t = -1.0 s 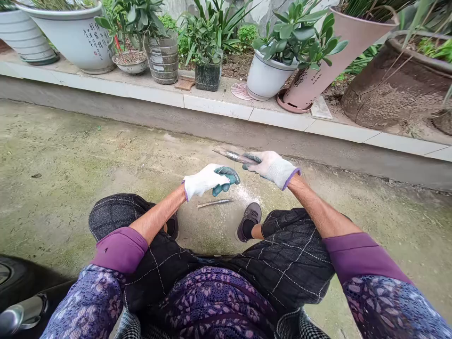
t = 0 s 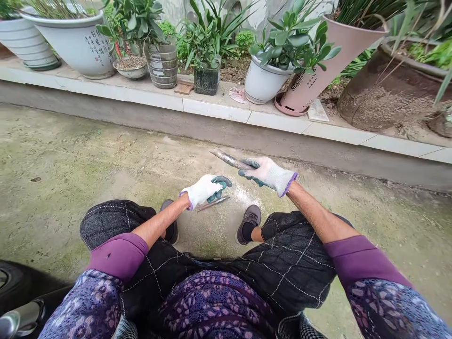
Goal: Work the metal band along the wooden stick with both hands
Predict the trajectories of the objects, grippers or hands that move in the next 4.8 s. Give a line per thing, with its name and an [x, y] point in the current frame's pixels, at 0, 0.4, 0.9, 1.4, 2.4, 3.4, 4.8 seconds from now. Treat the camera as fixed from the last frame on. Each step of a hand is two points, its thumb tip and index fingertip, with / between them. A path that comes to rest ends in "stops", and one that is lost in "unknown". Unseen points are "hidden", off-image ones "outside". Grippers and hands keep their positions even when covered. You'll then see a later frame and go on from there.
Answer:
wooden stick with metal band: [237, 164] [241, 158] [240, 184] [239, 172] [236, 193] [236, 189] [237, 147]
left hand: [224, 188]/[231, 187] [228, 187]/[235, 187] [226, 180]/[227, 183] [224, 175]/[228, 175] [224, 181]/[228, 182] [227, 181]/[230, 182] [232, 154]/[231, 157]
right hand: [241, 173]/[239, 169] [243, 168]/[240, 163] [249, 190]/[247, 189] [244, 185]/[238, 181] [250, 198]/[245, 195] [244, 189]/[245, 188] [240, 161]/[237, 157]

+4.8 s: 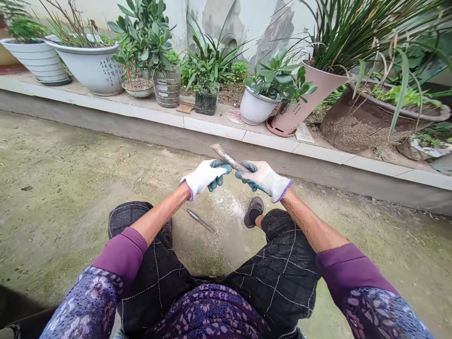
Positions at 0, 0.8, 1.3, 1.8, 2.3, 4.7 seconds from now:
wooden stick with metal band: [234, 164] [229, 156] [220, 159] [213, 163] [211, 160] [209, 200]
left hand: [230, 171]/[230, 173] [222, 158]/[221, 158] [230, 155]/[224, 156] [226, 150]/[232, 161] [221, 168]/[221, 163] [200, 202]/[202, 202]
right hand: [237, 177]/[235, 173] [225, 165]/[224, 163] [222, 175]/[220, 166] [220, 170]/[221, 173] [229, 169]/[225, 175] [221, 193]/[219, 196]

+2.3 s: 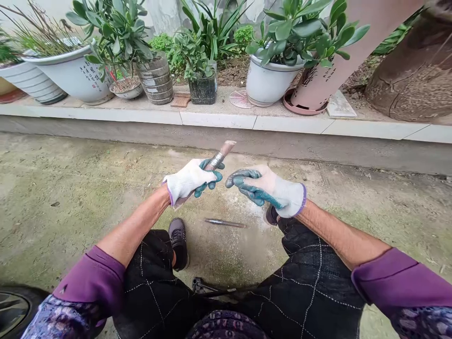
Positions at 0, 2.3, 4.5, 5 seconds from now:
wooden stick with metal band: [210, 168] [216, 211] [212, 204] [213, 180]
left hand: [223, 179]/[225, 169] [205, 214]/[208, 214] [202, 209]/[202, 208] [217, 191]/[216, 193]
right hand: [233, 181]/[229, 187] [229, 204]/[228, 207] [224, 206]/[224, 209] [228, 193]/[225, 198]

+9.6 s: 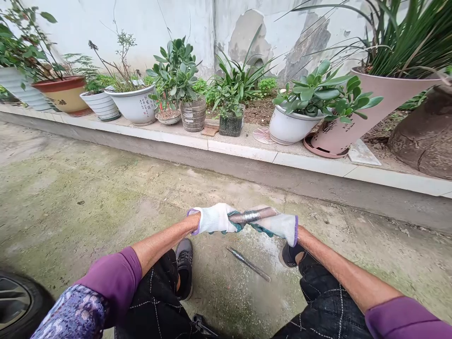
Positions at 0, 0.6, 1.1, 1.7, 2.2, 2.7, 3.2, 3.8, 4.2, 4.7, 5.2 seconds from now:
wooden stick with metal band: [242, 218] [241, 203] [237, 194] [247, 209] [245, 204] [239, 194] [231, 193] [237, 193] [234, 226] [231, 199] [249, 212]
left hand: [239, 234]/[237, 232] [247, 220]/[240, 218] [246, 208]/[249, 200] [252, 223]/[256, 216] [251, 213]/[252, 211] [243, 208]/[239, 207] [231, 205]/[225, 202] [241, 208]/[236, 208] [223, 225]/[225, 225] [226, 209]/[224, 205] [240, 223]/[238, 219]

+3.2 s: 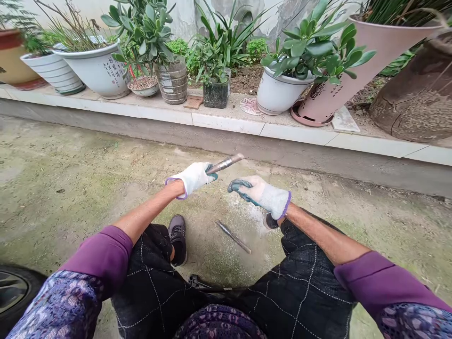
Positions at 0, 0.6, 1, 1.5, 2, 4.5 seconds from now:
wooden stick with metal band: [217, 168] [222, 167] [221, 199] [217, 174] [234, 185] hidden
left hand: [216, 180]/[211, 177] [226, 182]/[221, 183] [210, 200]/[212, 199] [212, 184]/[210, 181] [225, 196]/[225, 193] unknown
right hand: [234, 189]/[230, 193] [240, 185]/[235, 190] [239, 187]/[237, 191] [234, 194]/[231, 199] [243, 186]/[239, 191] [239, 187]/[234, 190]

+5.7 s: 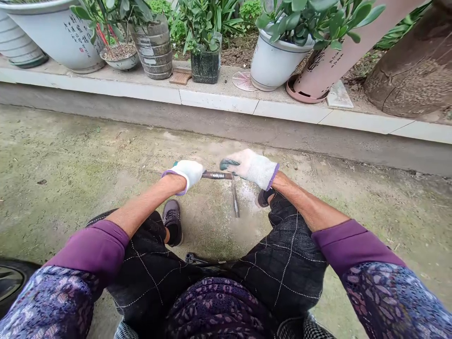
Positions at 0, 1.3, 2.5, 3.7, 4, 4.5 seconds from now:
wooden stick with metal band: [210, 174] [215, 132] [219, 137] [222, 146] [218, 140] [219, 141]
left hand: [197, 178]/[198, 178] [219, 131]/[214, 131] [221, 142]/[218, 136] [225, 151]/[224, 147] [226, 146]/[221, 147] [225, 148]/[219, 148]
right hand: [226, 167]/[223, 172] [218, 151]/[219, 144] [226, 152]/[223, 152] [224, 155]/[223, 160] [225, 156]/[224, 151] [225, 157]/[225, 152]

